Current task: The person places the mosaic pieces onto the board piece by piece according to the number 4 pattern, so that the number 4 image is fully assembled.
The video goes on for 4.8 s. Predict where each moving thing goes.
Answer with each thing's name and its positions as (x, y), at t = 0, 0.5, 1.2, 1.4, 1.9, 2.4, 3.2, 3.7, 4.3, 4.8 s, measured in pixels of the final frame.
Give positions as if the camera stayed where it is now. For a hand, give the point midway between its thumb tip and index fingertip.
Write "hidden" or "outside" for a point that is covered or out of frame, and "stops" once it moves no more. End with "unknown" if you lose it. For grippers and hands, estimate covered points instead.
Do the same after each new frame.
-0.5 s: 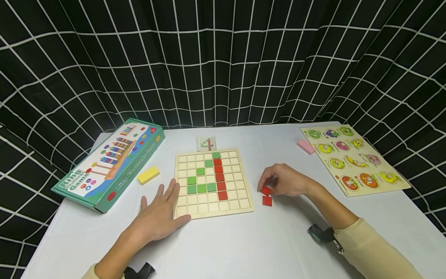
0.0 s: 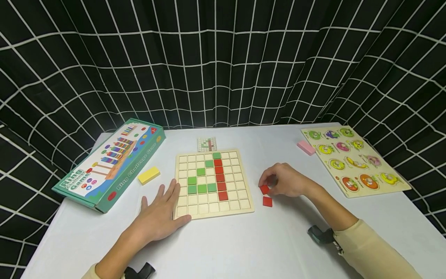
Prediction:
red square mosaic tile: (265, 189) (265, 184) (254, 185) (250, 187) (240, 192) (231, 198) (224, 205) stops
right hand: (270, 191) (269, 186) (258, 186) (255, 188) (246, 195) (237, 200) (231, 207) (231, 207) (244, 199) (263, 197)

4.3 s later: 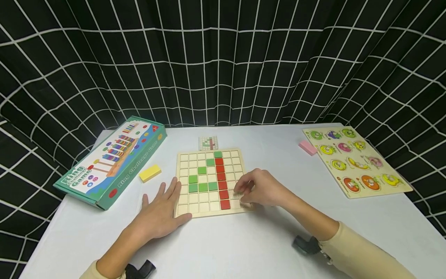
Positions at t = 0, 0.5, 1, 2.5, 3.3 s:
red square mosaic tile: (268, 202) (268, 202) (268, 201) (254, 185) (234, 183)
right hand: (245, 198) (264, 197) (274, 201) (260, 186) (240, 185)

